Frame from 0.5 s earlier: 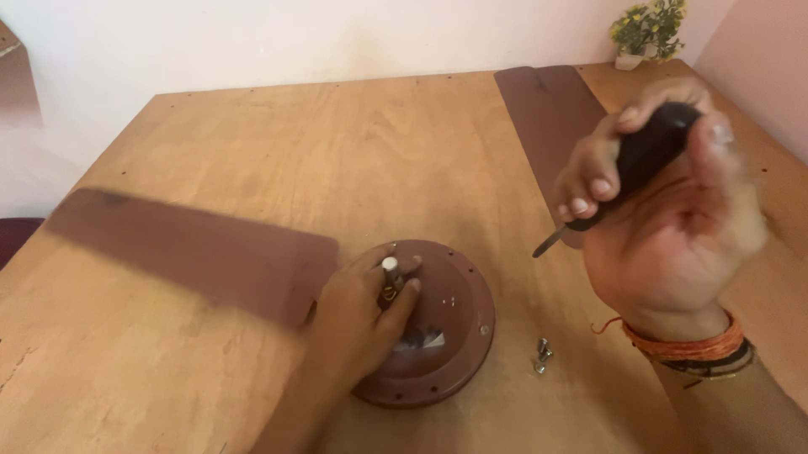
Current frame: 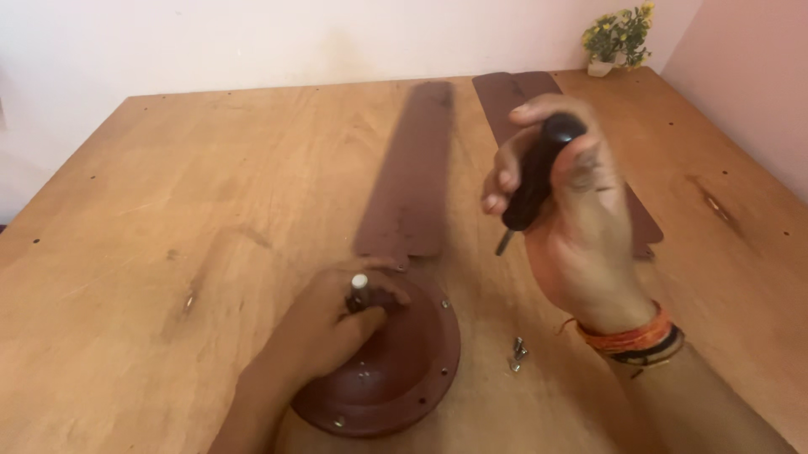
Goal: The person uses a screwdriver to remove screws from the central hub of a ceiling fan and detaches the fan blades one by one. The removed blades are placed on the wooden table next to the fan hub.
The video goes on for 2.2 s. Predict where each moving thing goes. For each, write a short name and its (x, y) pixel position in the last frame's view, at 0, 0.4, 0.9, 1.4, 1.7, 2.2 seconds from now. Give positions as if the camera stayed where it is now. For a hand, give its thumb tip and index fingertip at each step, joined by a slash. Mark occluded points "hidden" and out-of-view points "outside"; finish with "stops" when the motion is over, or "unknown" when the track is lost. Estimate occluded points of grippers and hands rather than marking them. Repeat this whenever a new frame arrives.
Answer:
black-handled screwdriver: (534, 180) (461, 223) (429, 217) (419, 214) stops
left hand: (373, 317)/(396, 299) (378, 310)/(379, 266) (379, 312)/(385, 266) (375, 312)/(384, 269) (374, 310)/(376, 280) (379, 311)/(373, 292)
right hand: (590, 143)/(521, 131) (491, 191)/(448, 178) (453, 186)/(429, 173) (417, 197)/(410, 167) (404, 215)/(402, 174) (402, 217)/(401, 158)

